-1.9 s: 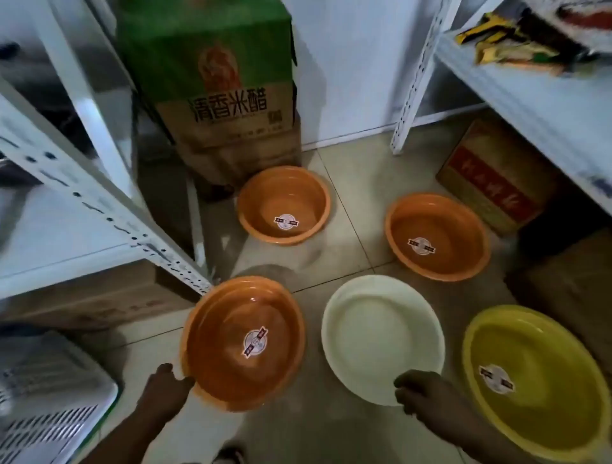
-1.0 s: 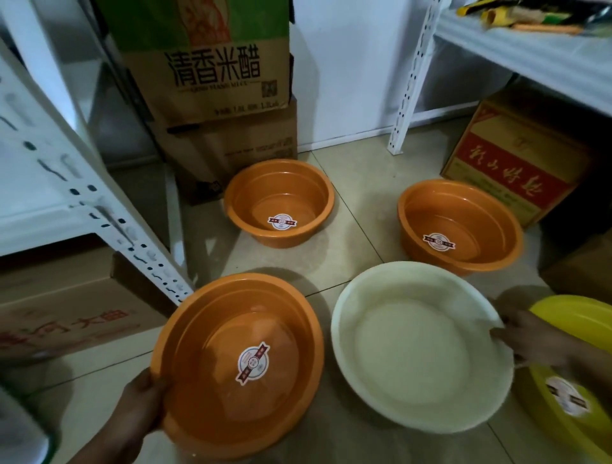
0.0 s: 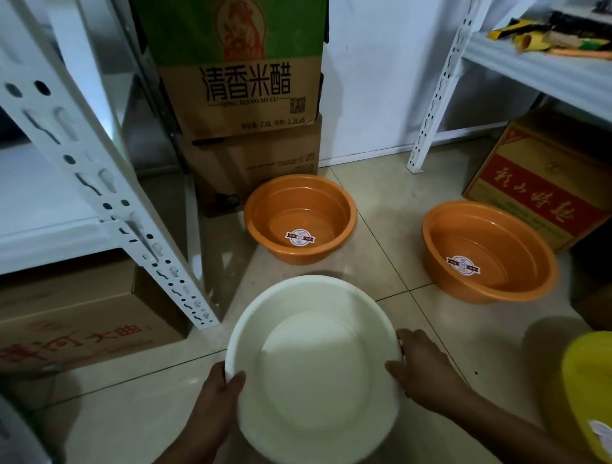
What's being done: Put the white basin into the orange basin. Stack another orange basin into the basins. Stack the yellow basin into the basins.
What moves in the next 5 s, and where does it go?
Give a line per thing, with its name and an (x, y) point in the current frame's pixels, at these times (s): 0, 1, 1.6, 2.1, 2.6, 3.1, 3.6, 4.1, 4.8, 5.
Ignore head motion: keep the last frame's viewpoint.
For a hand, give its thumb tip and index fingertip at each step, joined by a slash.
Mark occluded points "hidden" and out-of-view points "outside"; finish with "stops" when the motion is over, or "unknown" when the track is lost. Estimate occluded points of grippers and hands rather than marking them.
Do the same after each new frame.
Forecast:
white plastic basin: (314, 368) (308, 350) hidden hidden hidden hidden hidden hidden hidden hidden
orange plastic basin: (300, 217) (326, 194) (315, 362) (315, 350) (346, 344) (360, 412) hidden hidden hidden hidden
orange plastic basin: (489, 252) (489, 252) (489, 252) (489, 252) (491, 250) (399, 303) (378, 343) (368, 340) (442, 363) (446, 365)
yellow plastic basin: (588, 400) (588, 400) (588, 400) (588, 400) (588, 400) (588, 400) (588, 400) (588, 400) outside outside
left hand: (242, 371)/(241, 364) (236, 371)/(227, 363) (209, 328)/(233, 342) (252, 352)/(248, 345) (285, 324)/(277, 320) (298, 323)/(312, 331) (315, 326)/(309, 316) (328, 337)/(319, 319) (406, 349)/(398, 337) (414, 346)/(400, 334)
right hand: (384, 366)/(390, 343) (357, 230)/(357, 227) (396, 373)/(397, 366) (470, 304)/(466, 317) (505, 279)/(504, 279) (505, 347)/(486, 348) (451, 370)/(464, 395) (510, 401)/(501, 406) outside outside

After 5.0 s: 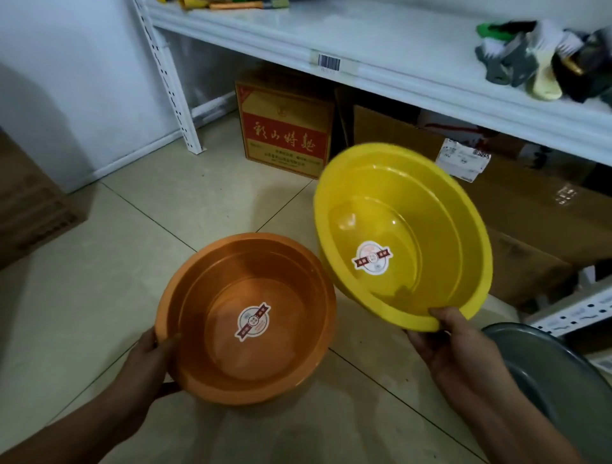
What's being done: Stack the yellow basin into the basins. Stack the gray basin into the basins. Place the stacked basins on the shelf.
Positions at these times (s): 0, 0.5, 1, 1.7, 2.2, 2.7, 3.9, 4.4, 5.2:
orange plastic basin: (246, 318) (267, 390) hidden hidden hidden hidden hidden hidden hidden
yellow plastic basin: (402, 235) (253, 304) (260, 310) (269, 306) (321, 316) (322, 355) (340, 320) (339, 319) (330, 238)
translucent gray basin: (550, 392) (550, 392) (550, 392) (550, 392) (588, 404) (382, 286) (344, 316) (342, 316) (332, 222)
left hand: (182, 326)/(181, 320) (142, 298)/(186, 312) (191, 320)/(184, 310) (209, 316)/(212, 305) (269, 313)/(259, 303) (251, 297)/(268, 306) (277, 310)/(270, 290) (260, 307)/(270, 298) (213, 205)/(242, 214)
right hand: (426, 309)/(423, 304) (323, 311)/(332, 297) (323, 325)/(336, 318) (462, 403)/(454, 411) (548, 460)/(536, 452) (431, 347)/(415, 356) (423, 335)/(428, 347) (415, 337)/(402, 349) (443, 254)/(396, 243)

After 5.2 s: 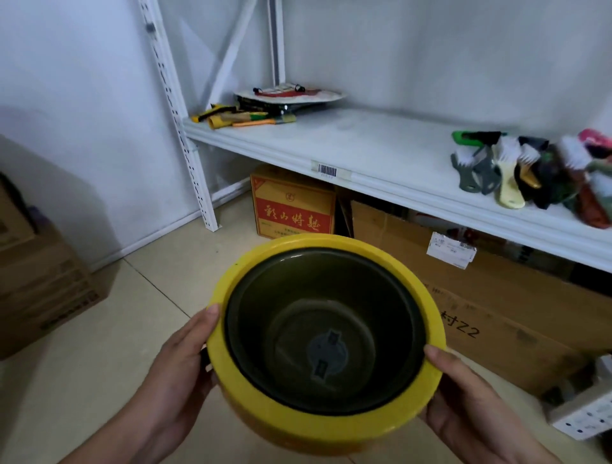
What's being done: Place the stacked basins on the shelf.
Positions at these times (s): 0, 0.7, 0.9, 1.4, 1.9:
orange plastic basin: hidden (353, 177) (359, 167) (363, 135) (364, 126)
white plastic basin: hidden (357, 147) (362, 137) (367, 107) (365, 97)
yellow plastic basin: (326, 340) (363, 86) (366, 86) (372, 67) (369, 63)
translucent gray basin: (325, 330) (362, 70) (367, 74) (372, 59) (370, 55)
left hand: (222, 310)/(247, 314) (248, 46)/(267, 69) (275, 59)/(289, 75) (290, 61)/(296, 76) (291, 52)/(306, 71)
right hand: (426, 366)/(390, 341) (468, 54)/(433, 93) (454, 63)/(430, 98) (459, 50)/(434, 81) (462, 48)/(436, 84)

